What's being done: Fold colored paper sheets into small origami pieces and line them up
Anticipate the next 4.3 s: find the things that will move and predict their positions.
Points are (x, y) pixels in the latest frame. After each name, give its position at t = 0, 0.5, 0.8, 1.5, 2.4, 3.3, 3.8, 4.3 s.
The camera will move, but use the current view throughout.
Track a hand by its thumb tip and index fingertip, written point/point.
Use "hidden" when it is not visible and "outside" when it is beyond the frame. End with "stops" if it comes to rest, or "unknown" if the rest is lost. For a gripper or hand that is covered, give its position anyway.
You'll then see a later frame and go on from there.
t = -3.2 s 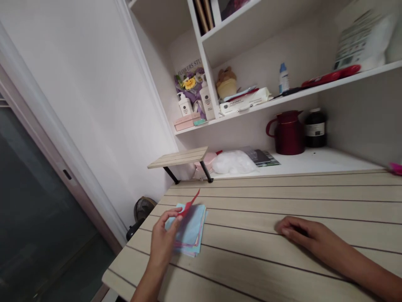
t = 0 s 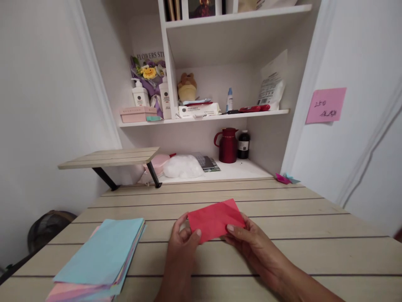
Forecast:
red paper sheet: (215, 221) (220, 236) (221, 251) (233, 265) (223, 246) (222, 242) stops
left hand: (203, 228)/(187, 215) (201, 241)/(192, 218) (196, 232)/(187, 219) (206, 242)/(212, 231) (217, 255)/(218, 249) (218, 269)/(225, 253) (226, 278)/(235, 264) (221, 272)/(231, 248)
right hand: (229, 224)/(228, 214) (237, 218)/(235, 200) (224, 265)/(212, 223) (224, 241)/(215, 221) (233, 261)/(214, 238) (237, 248)/(234, 250) (236, 242)/(236, 242) (228, 236)/(236, 236)

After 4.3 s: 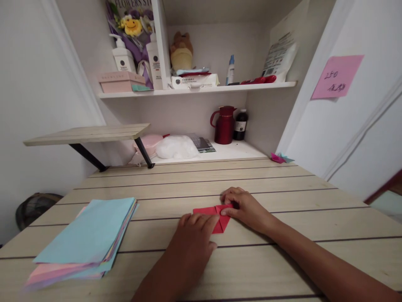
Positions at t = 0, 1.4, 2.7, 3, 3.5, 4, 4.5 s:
red paper sheet: (216, 217) (217, 217) (215, 218) (217, 211) (212, 213) (229, 221) (221, 211)
left hand: (214, 244)/(224, 222) (210, 248)/(227, 232) (227, 248)/(219, 228) (205, 215)/(212, 221) (205, 207)/(206, 218) (212, 222)/(221, 219) (215, 236)/(220, 220)
right hand: (221, 211)/(229, 211) (229, 201)/(233, 204) (222, 212)/(228, 207) (224, 199)/(223, 208) (217, 215)/(213, 207) (227, 216)/(231, 219) (236, 199)/(226, 195)

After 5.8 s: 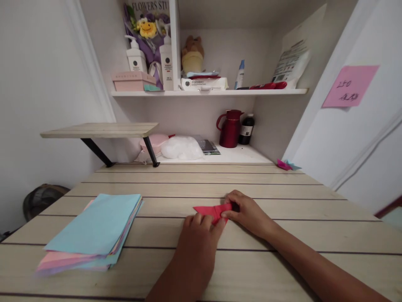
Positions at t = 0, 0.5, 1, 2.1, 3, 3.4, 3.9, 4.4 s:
red paper sheet: (214, 212) (217, 213) (217, 216) (218, 211) (216, 210) (222, 214) (234, 230) (227, 231)
left hand: (213, 245)/(224, 223) (214, 241)/(227, 225) (215, 231)/(224, 229) (212, 211)/(211, 212) (203, 204)/(200, 222) (206, 206)/(203, 224) (221, 220)/(220, 220) (208, 224)/(220, 212)
right hand: (225, 213)/(226, 210) (236, 196)/(230, 195) (226, 218)/(224, 212) (222, 208)/(230, 215) (235, 206)/(220, 192) (227, 216)/(220, 197) (226, 223)/(229, 213) (235, 222)/(228, 220)

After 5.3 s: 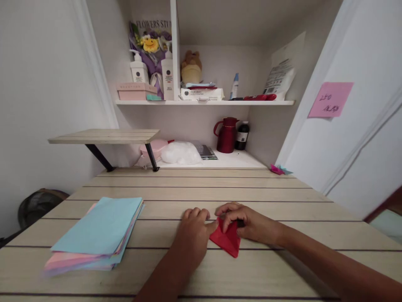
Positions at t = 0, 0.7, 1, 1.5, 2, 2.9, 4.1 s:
red paper sheet: (225, 237) (231, 240) (231, 241) (230, 239) (235, 238) (228, 247) (232, 234)
left hand: (211, 229)/(221, 230) (217, 237)/(227, 237) (217, 235)/(223, 238) (217, 246)/(229, 240) (220, 247)/(235, 241) (222, 244)/(221, 225) (227, 236)/(226, 225)
right hand: (234, 235)/(224, 236) (239, 235)/(240, 237) (233, 226)/(238, 233) (231, 228)/(228, 223) (242, 218)/(238, 217) (232, 241)/(226, 232) (233, 223)/(233, 228)

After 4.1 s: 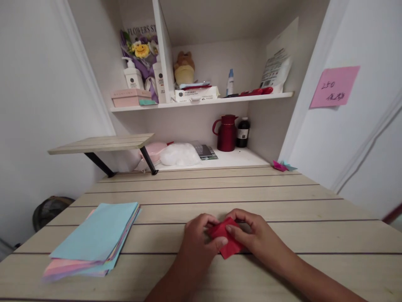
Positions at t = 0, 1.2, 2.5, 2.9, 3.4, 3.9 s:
red paper sheet: (226, 237) (222, 236) (223, 226) (220, 225) (222, 228) (222, 230)
left hand: (221, 240)/(220, 228) (200, 226)/(210, 217) (213, 228)/(216, 232) (212, 228)/(211, 232) (213, 233)/(227, 228) (212, 236)/(224, 229)
right hand: (226, 226)/(226, 232) (229, 233)/(230, 243) (234, 227)/(228, 222) (227, 221)/(233, 226) (228, 222)/(232, 223) (232, 234)/(223, 233)

